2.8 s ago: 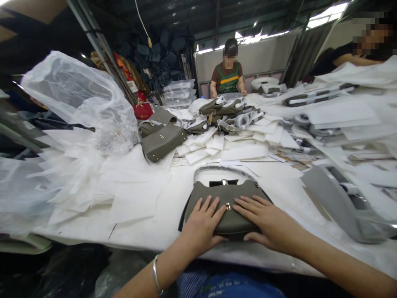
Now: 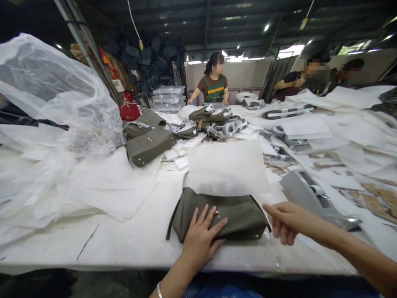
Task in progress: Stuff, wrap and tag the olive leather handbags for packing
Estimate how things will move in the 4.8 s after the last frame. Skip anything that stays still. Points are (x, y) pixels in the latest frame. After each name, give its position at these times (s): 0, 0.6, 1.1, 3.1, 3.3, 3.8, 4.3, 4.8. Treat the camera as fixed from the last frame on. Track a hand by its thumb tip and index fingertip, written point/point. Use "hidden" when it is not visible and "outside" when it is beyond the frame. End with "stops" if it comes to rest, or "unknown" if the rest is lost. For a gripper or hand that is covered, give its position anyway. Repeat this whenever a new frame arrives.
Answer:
thin white wrapping sheet: (226, 168) (220, 173) (216, 201) (212, 216) (214, 203) (219, 208) (219, 210) (219, 213)
left hand: (221, 240)/(226, 219) (222, 241)/(227, 220) (223, 243)/(224, 225) (217, 237)/(215, 218) (214, 219)/(211, 206) (213, 219)/(213, 210) (224, 221)/(222, 205) (211, 219)/(215, 204)
right hand: (259, 206)/(272, 227) (230, 190)/(218, 177) (230, 227)/(214, 215) (225, 208)/(215, 200) (227, 199)/(220, 193) (221, 219)/(214, 205) (222, 217)/(214, 204) (224, 223)/(216, 205)

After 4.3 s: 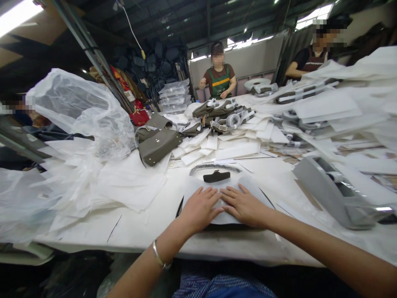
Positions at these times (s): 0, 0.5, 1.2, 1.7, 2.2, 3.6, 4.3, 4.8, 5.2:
olive leather handbag: (223, 205) (224, 204) (221, 204) (220, 191) (216, 186) (219, 192) (221, 199) stops
thin white wrapping sheet: (222, 201) (223, 203) (221, 202) (220, 191) (216, 186) (220, 192) (222, 200) stops
left hand: (224, 210)/(223, 196) (214, 209)/(218, 195) (214, 219)/(216, 195) (210, 200)/(211, 191) (211, 184)/(207, 185) (213, 188)/(217, 189) (222, 213)/(222, 196) (221, 215)/(220, 199) (220, 217)/(218, 207)
right hand: (224, 207)/(217, 195) (226, 212)/(218, 197) (227, 211)/(219, 193) (231, 193)/(228, 184) (225, 181)/(229, 184) (226, 185)/(229, 185) (228, 198)/(221, 199) (229, 203)/(220, 203) (229, 207)/(223, 208)

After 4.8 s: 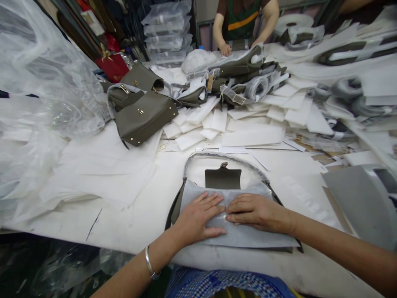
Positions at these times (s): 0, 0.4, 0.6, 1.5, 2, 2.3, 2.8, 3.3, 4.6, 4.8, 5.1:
olive leather handbag: (228, 215) (228, 216) (229, 216) (229, 219) (228, 219) (228, 218) (226, 216) (224, 215) (226, 204) stops
thin white wrapping sheet: (230, 217) (229, 218) (231, 218) (230, 220) (229, 221) (229, 219) (227, 217) (224, 216) (226, 205) stops
left hand: (226, 236)/(225, 209) (224, 238)/(221, 220) (223, 237)/(222, 222) (222, 237)/(219, 225) (221, 240)/(225, 227) (218, 242)/(228, 230) (215, 245)/(224, 217) (213, 242)/(223, 215) (210, 190)/(205, 191) (210, 188)/(205, 193) (209, 190)/(212, 187)
right hand: (239, 223)/(226, 221) (239, 228)/(229, 226) (238, 228)/(230, 227) (234, 229)/(226, 220) (235, 226)/(226, 222) (238, 234)/(223, 213) (240, 231)/(231, 201) (244, 240)/(233, 207) (243, 194)/(242, 194) (237, 192)/(241, 193) (235, 194)/(240, 192)

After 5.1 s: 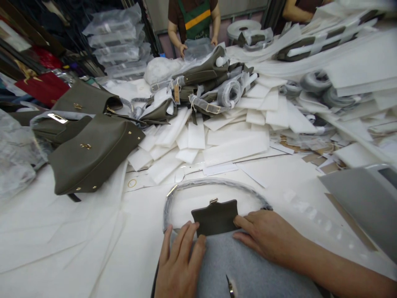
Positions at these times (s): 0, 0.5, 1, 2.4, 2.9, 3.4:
olive leather handbag: (227, 265) (230, 281) (234, 297) outside outside outside
thin white wrapping sheet: (228, 267) (237, 286) (241, 293) outside outside outside
left hand: (200, 250)/(204, 238) outside/(229, 265) outside/(230, 271) outside outside outside
right hand: (236, 234)/(241, 229) (236, 234)/(240, 225) (224, 218)/(214, 197) outside (234, 292)/(231, 291) (248, 171)/(236, 158)

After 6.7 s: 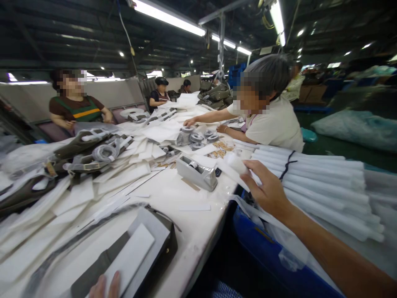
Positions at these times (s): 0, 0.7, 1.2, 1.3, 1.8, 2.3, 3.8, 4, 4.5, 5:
olive leather handbag: hidden (114, 287) (110, 288) (110, 289) (113, 289) outside outside outside outside (119, 277)
thin white wrapping sheet: hidden (116, 272) (108, 282) (107, 283) (108, 286) outside outside outside outside (113, 276)
white rectangular foam pad: hidden (127, 260) (119, 276) (119, 278) (119, 277) (115, 286) outside outside (91, 288) (132, 254)
white foam roll: (243, 171) hidden outside outside outside outside stops
narrow translucent wrapping strip: hidden hidden hidden hidden hidden hidden (211, 221) (184, 261) (181, 266) (185, 263)
right hand: (245, 174)/(239, 165) (183, 272)/(163, 285) (152, 294)/outside (154, 283)/(131, 291) (161, 253)/(146, 256) (176, 247)/(174, 221) (206, 216)/(202, 210) (191, 243)/(181, 233) (149, 249)/(135, 241) unknown

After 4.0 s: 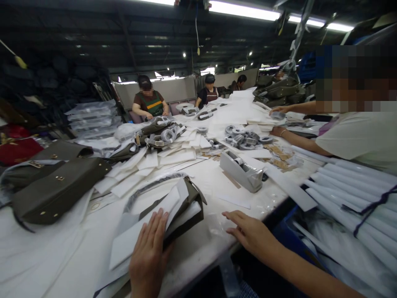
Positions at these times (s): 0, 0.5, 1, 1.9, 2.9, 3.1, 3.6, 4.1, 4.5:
olive leather handbag: (156, 232) (158, 224) (176, 221) (178, 229) (177, 224) (174, 222) (175, 224) (176, 221) (173, 223)
thin white wrapping sheet: (146, 225) (148, 221) (173, 218) (176, 229) (175, 224) (172, 222) (175, 222) (174, 221) (169, 223)
white rectangular foam pad: (148, 226) (151, 221) (173, 216) (178, 226) (176, 220) (174, 216) (175, 217) (176, 219) (173, 218)
narrow translucent wrapping strip: (220, 236) (215, 240) (218, 241) (222, 241) (196, 185) (203, 199) (203, 215) (211, 216) (207, 218)
left hand: (166, 236)/(166, 215) (169, 231)/(171, 210) (186, 227)/(192, 210) (198, 235)/(201, 220) (190, 229)/(197, 215) (191, 226)/(196, 212) (194, 230)/(198, 211) stops
right hand: (228, 225)/(221, 214) (191, 215)/(183, 205) unknown

